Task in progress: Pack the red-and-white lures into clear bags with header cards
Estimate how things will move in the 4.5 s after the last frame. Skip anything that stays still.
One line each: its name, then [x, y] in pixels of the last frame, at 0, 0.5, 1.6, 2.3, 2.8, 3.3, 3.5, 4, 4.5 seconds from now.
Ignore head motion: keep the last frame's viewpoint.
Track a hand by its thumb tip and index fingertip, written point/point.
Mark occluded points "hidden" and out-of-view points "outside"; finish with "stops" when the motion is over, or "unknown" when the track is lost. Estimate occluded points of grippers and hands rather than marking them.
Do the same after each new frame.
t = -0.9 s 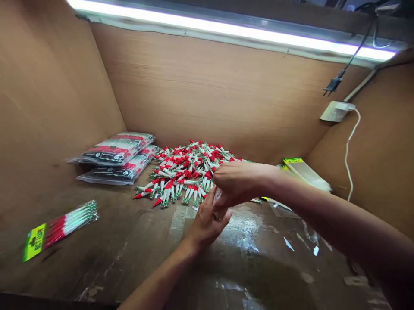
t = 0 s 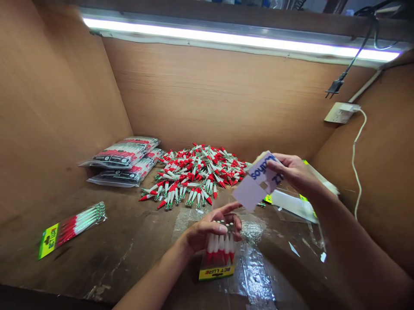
clear lure bag with yellow header card: [219, 250] [225, 251] [232, 221] [231, 221] [229, 223] [232, 221] [231, 219] [236, 226] [234, 225]
folded white card with blue lettering: [259, 181] [286, 219] stops
left hand: [226, 231]/[241, 208] [223, 215]/[234, 198] [238, 217]/[235, 213] [236, 214]/[234, 209] [236, 215]/[233, 208] [237, 217]/[233, 212] [235, 211]/[232, 208] [240, 217]/[236, 211] [239, 217]/[236, 207]
right hand: [268, 164]/[260, 167] [242, 209]/[236, 212] [244, 207]/[240, 202] [240, 214]/[238, 215] [246, 206]/[247, 196] [252, 204]/[254, 205] [245, 207]/[243, 200] [240, 215]/[239, 215] [247, 205]/[240, 201]

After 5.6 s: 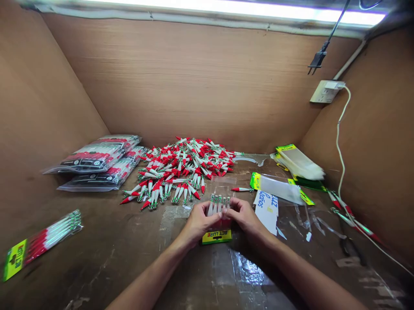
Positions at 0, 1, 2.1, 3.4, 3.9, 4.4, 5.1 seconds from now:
clear lure bag with yellow header card: [218, 220] [221, 228] [222, 237] [212, 224] [221, 241] [202, 241] [203, 246]
left hand: [224, 214]/[221, 212] [216, 202]/[221, 203] [216, 201]/[219, 200] [199, 188]/[204, 185] [213, 198]/[216, 193] [197, 207]/[200, 212] [197, 217]/[198, 219]
right hand: [223, 210]/[223, 210] [227, 204]/[226, 209] [227, 200]/[223, 191] unknown

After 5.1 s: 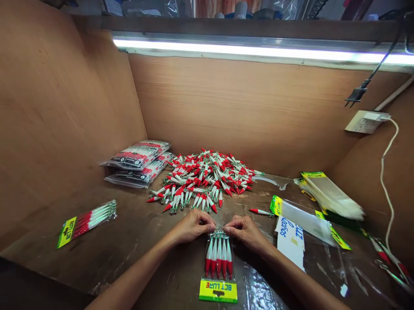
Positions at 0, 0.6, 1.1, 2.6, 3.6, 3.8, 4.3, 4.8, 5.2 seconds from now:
clear lure bag with yellow header card: [219, 263] [219, 266] [220, 266] [218, 271] [216, 273] [214, 260] [228, 259] [233, 263] [234, 264]
left hand: [216, 229]/[216, 231] [221, 241]/[223, 226] [221, 234]/[221, 232] [216, 253]/[219, 238] [206, 253]/[202, 237] [214, 247]/[209, 226] [220, 229]/[223, 236] [233, 242]/[231, 234] [236, 245]/[233, 239]
right hand: [225, 229]/[224, 233] [226, 230]/[224, 233] [225, 232]/[225, 234] [233, 247]/[221, 241] [237, 253]/[234, 253] [230, 250]/[228, 246] [242, 239]/[243, 253] [245, 237]/[241, 233] [247, 236]/[241, 233]

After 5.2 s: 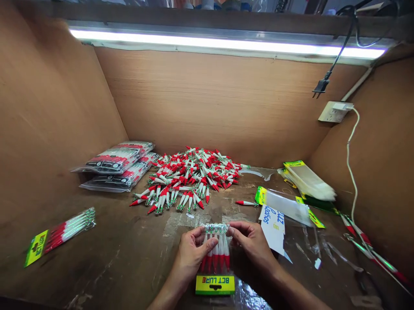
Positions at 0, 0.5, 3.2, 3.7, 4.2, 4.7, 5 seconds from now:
clear lure bag with yellow header card: [215, 258] [216, 260] [79, 240] stops
folded white card with blue lettering: [273, 229] [273, 229] [270, 219] [229, 223] [220, 224] [221, 227] [213, 231]
red-and-white lure: [246, 203] [246, 203] [246, 203] [246, 203] [238, 198] [227, 226] hidden
right hand: [229, 229]/[224, 227] [230, 230]/[229, 238] [279, 233]/[270, 224] [241, 207]/[238, 203] [243, 200]/[239, 194] [231, 228]/[228, 228] [226, 238]/[224, 240]

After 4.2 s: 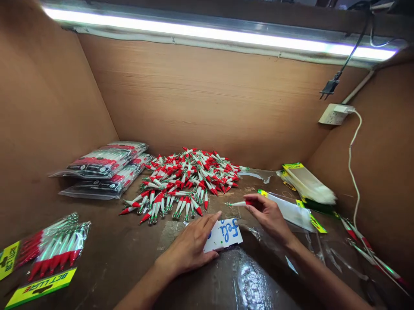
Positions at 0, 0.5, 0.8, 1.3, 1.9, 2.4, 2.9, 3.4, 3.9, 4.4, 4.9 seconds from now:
folded white card with blue lettering: [223, 234] [224, 238] [215, 243] [221, 247] [222, 243] [223, 234] [222, 233] [218, 231] [215, 230] [217, 233] [216, 234]
red-and-white lure: [240, 204] [229, 235] hidden hidden hidden [224, 242] stops
red-and-white lure: hidden hidden hidden hidden [211, 197] [240, 234] [237, 229] [225, 227] [225, 229] [223, 236] [223, 236]
left hand: [215, 254]/[222, 213] [219, 256]/[226, 215] [217, 266]/[225, 218] [217, 270]/[220, 237] [215, 267]/[223, 228] [211, 252]/[222, 215] [209, 255]/[220, 216] [209, 249]/[221, 214] [207, 246]/[221, 212] [206, 252]/[218, 216] [207, 255]/[218, 217]
right hand: [246, 207]/[242, 199] [234, 237]/[230, 237] [229, 249]/[227, 251] [200, 210]/[203, 213] [215, 202]/[217, 207] [253, 238]/[252, 238] [249, 233]/[244, 232] [229, 229]/[226, 231] [227, 234]/[223, 236] [211, 176]/[213, 175] [203, 170]/[205, 171]

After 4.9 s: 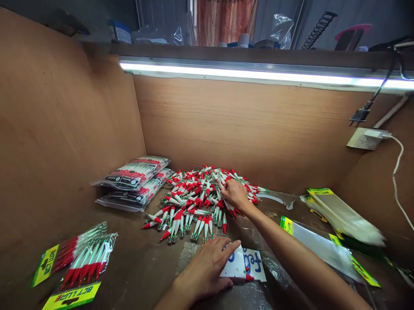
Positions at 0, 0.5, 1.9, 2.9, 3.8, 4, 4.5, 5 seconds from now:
red-and-white lure: [223, 188] [256, 219] [247, 259] stops
red-and-white lure: hidden hidden hidden [243, 182] [237, 206] [232, 218] [230, 228] [235, 230]
left hand: [231, 289]/[242, 243] [229, 282]/[242, 241] [230, 290]/[241, 242] [229, 286]/[242, 242] [228, 232]/[224, 215] [232, 236]/[234, 234] [224, 227]/[224, 234] [220, 223]/[218, 219]
right hand: [223, 188]/[225, 189] [255, 222]/[254, 221] [215, 182]/[220, 186] [241, 179]/[239, 187] [242, 210]/[239, 219] [237, 226]/[236, 230] [241, 235]/[240, 233] [248, 239]/[246, 235]

